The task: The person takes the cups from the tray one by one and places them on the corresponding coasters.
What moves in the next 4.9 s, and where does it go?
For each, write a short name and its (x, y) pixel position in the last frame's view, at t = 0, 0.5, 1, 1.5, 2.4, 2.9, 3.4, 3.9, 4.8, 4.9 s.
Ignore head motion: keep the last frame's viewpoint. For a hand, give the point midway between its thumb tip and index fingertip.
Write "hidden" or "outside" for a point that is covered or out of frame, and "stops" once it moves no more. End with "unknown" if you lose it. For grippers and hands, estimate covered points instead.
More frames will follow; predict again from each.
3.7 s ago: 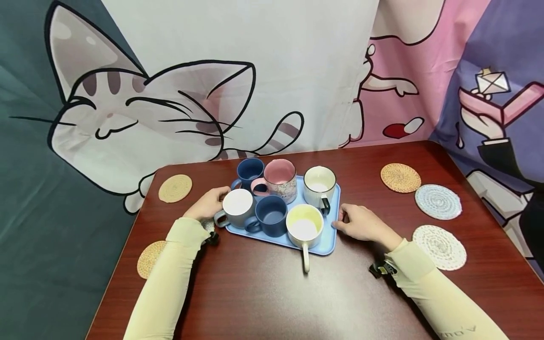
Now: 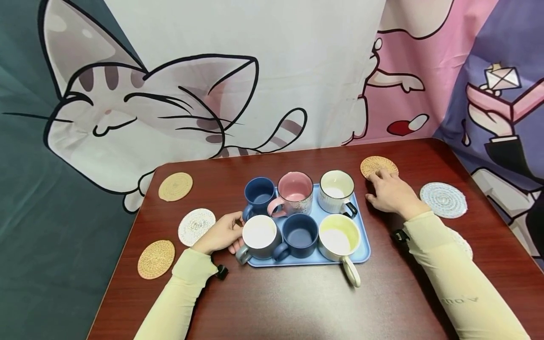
orange woven coaster: (379, 169) (372, 164) (371, 161) stops
light blue woven coaster: (443, 199) (443, 199) (443, 199) (443, 199) (443, 199) (443, 199) (439, 198) (434, 198) (387, 194) (383, 194)
right hand: (370, 187) (364, 182) (362, 177) (362, 176) (382, 185) (421, 191) (429, 198) (423, 200) (377, 199) (373, 198)

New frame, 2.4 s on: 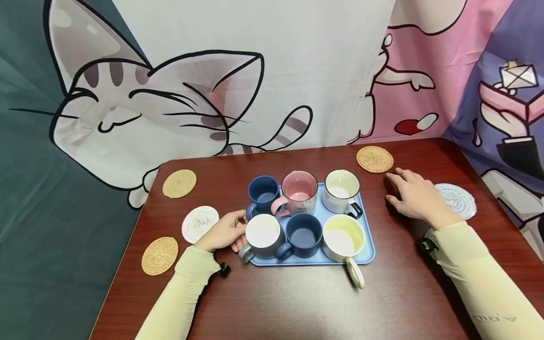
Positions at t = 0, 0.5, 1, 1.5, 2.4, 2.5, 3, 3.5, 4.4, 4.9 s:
light blue woven coaster: (453, 201) (453, 201) (448, 200) (442, 200) (394, 195) (389, 195) (384, 194) stops
right hand: (389, 185) (429, 192) (437, 200) (431, 201) (383, 199) (379, 199) (374, 199) stops

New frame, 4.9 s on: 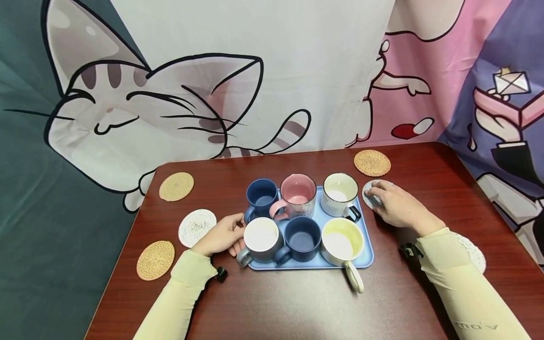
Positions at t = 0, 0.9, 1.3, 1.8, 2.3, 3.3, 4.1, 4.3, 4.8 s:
cream white woven coaster: (469, 254) (469, 254) (469, 254) (469, 254) (451, 252) (445, 242) (433, 218) (431, 211) (427, 201)
right hand: (372, 201) (387, 204) (422, 230) (440, 247) (439, 247) (432, 241) (421, 217) (419, 210) (414, 199)

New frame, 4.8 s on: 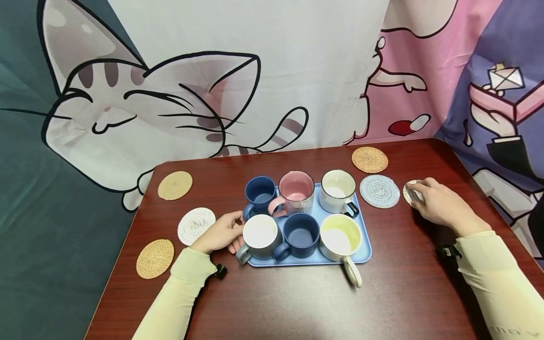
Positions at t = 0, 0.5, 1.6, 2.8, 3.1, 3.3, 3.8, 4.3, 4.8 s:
left hand: (248, 229) (248, 229) (248, 229) (248, 229) (248, 229) (248, 229) (235, 216) (200, 189) (178, 181)
right hand: (411, 195) (409, 191) (397, 201) (369, 231) stops

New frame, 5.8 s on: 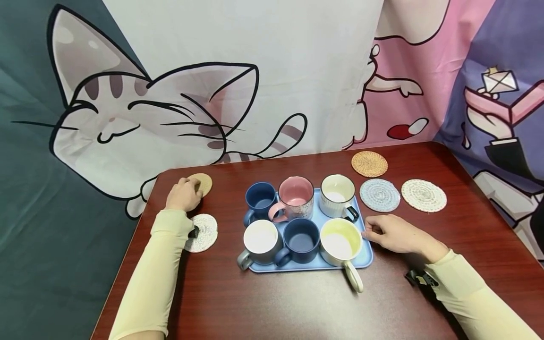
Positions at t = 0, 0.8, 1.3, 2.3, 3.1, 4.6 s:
tan round coaster: (196, 186) (230, 178) stops
white woven coaster: (200, 232) (200, 232) (200, 232) (200, 232) (200, 232) (213, 227)
left hand: (197, 185) (230, 178) (235, 176) (235, 176) (224, 193) (211, 226)

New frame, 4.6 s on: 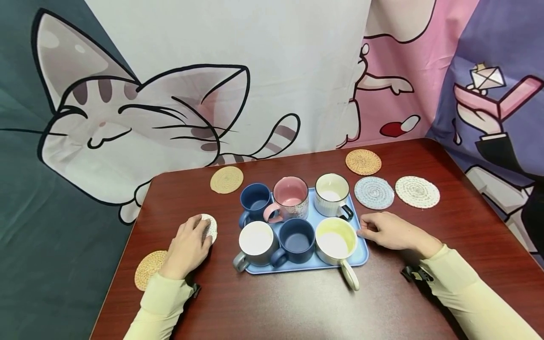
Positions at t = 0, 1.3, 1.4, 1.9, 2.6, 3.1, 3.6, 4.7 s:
white woven coaster: (201, 231) (225, 213) stops
left hand: (206, 229) (234, 213) (235, 212) (235, 211) (234, 211) (234, 211) (234, 211) (174, 258)

